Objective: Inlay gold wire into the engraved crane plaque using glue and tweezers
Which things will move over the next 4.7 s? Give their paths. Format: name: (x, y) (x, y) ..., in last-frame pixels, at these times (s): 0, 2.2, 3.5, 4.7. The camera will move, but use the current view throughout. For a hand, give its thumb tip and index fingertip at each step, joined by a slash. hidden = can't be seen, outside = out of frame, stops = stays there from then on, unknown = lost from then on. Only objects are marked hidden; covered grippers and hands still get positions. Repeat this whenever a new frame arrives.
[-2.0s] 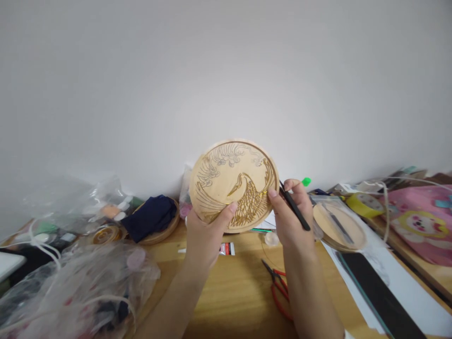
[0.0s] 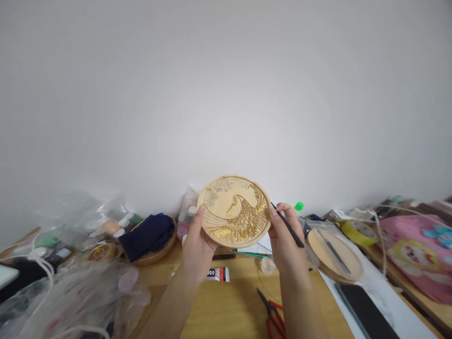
round wooden crane plaque: (234, 211) outside (216, 330) (218, 322)
black tweezers: (288, 226) (270, 322) (243, 275) (243, 275)
right hand: (271, 208)/(277, 212) (268, 327)/(259, 319) (266, 283)/(268, 281) (253, 333)/(250, 336)

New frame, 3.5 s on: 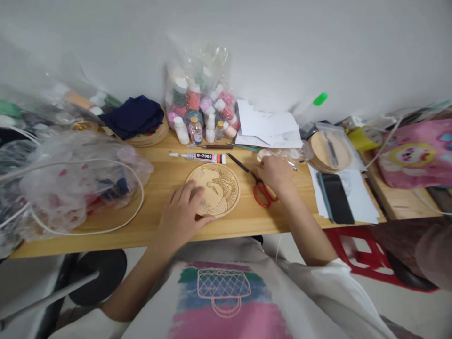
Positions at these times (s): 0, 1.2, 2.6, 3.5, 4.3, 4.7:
thin gold wire: hidden (240, 181) (238, 187) (222, 201) (234, 184) (265, 166)
left hand: (212, 215)/(207, 193) (239, 176)/(238, 177) (234, 182)/(238, 184) (190, 206)/(184, 216) (231, 184)/(234, 185) (257, 162)/(253, 172)
right hand: (259, 167)/(260, 167) (243, 191)/(240, 192) (239, 196)/(241, 197) (249, 202)/(251, 207) (236, 186)/(240, 192) (266, 165)/(264, 167)

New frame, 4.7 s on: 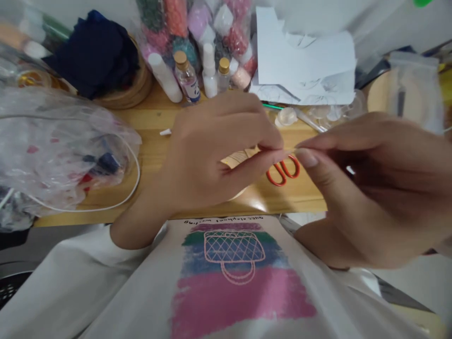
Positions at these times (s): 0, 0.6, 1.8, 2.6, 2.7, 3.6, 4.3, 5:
round wooden crane plaque: (239, 160) (224, 172) stops
thin gold wire: (291, 152) (248, 148) (237, 163) (240, 162) (239, 162) (236, 164) (237, 161) (239, 161)
left hand: (278, 145)/(269, 159) (240, 144)/(237, 147) (221, 156)/(228, 154) (229, 156)/(232, 157) (229, 155)/(230, 157) (232, 162)/(231, 166) (233, 162)/(231, 160) (229, 156)/(228, 158)
right hand: (293, 149)/(288, 153) (253, 151)/(249, 151) (251, 163)/(245, 162) (251, 162)/(245, 162) (251, 163)/(246, 162) (239, 166)/(234, 168) (244, 162)/(239, 165) (250, 162)/(246, 164)

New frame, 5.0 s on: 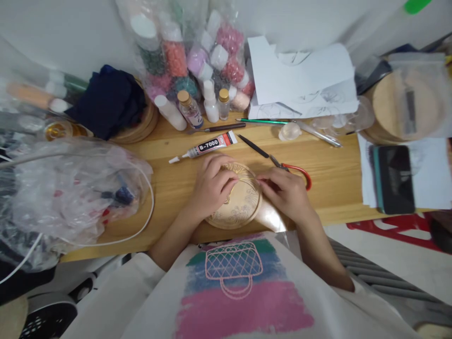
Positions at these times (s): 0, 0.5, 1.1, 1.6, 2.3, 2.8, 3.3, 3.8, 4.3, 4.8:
left hand: (237, 177)/(236, 179) (232, 182)/(233, 171) (231, 190)/(234, 176) stops

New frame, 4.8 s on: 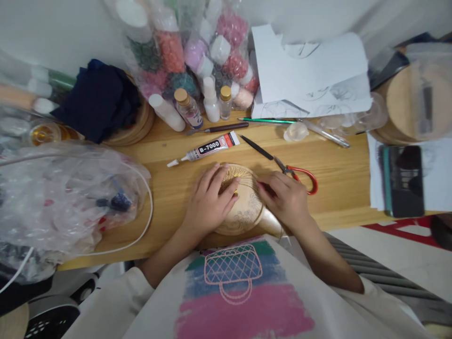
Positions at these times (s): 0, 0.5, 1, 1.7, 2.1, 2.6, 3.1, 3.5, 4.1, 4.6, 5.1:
red-handled scissors: (297, 175) (297, 175) (297, 175) (297, 175) (297, 175) (297, 175) (297, 175) (293, 184) (293, 172) (304, 181) (308, 179)
thin gold wire: (247, 186) (247, 186) (247, 185) (248, 185) (248, 185) (248, 186) (275, 190) (281, 178) (353, 174) (361, 135) (345, 142)
left hand: (235, 195)/(238, 181) (234, 194)/(238, 180) (234, 194)/(238, 180) (234, 194)/(238, 180) (234, 194)/(238, 180) (237, 191)/(241, 173) (268, 189)/(269, 191) (260, 170)/(261, 173) (252, 126)/(257, 133) (306, 139)/(326, 147) (304, 141)/(317, 151)
right hand: (258, 182)/(255, 183) (257, 182)/(256, 185) (257, 182)/(256, 184) (257, 184)/(257, 186) (257, 182)/(258, 186) (261, 183)/(260, 186) (279, 192)/(275, 194) (299, 173)/(294, 177) (292, 177)/(294, 175) (287, 180)/(296, 171) (291, 172)/(298, 168)

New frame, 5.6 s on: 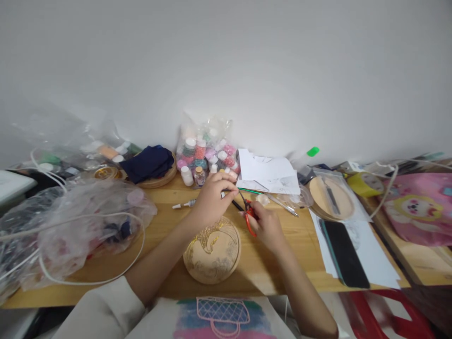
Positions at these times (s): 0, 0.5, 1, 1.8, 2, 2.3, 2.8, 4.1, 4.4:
red-handled scissors: (249, 216) (242, 214) (242, 212) (274, 231) (269, 225) (275, 226) stops
B-7000 glue tube: (191, 203) (191, 203) (191, 203) (191, 203) (203, 197) (201, 197) (232, 201) (241, 234) (239, 232)
small white glue cap: (177, 206) (177, 206) (177, 206) hidden hidden hidden (204, 204) hidden hidden
left hand: (234, 190)/(238, 194) (236, 189)/(232, 190) (239, 189)/(234, 186) (185, 210)/(188, 214) (195, 211)/(197, 215) (195, 207)/(197, 212) (208, 214)/(211, 220) (227, 205)/(224, 206) (227, 204)/(225, 204)
right hand: (242, 212)/(247, 215) (234, 209)/(241, 218) (235, 206)/(242, 217) (273, 229)/(273, 234) (267, 225)/(268, 229) (229, 211)/(231, 212) (244, 193)/(235, 200) (254, 232)/(241, 235) (251, 230)/(240, 234)

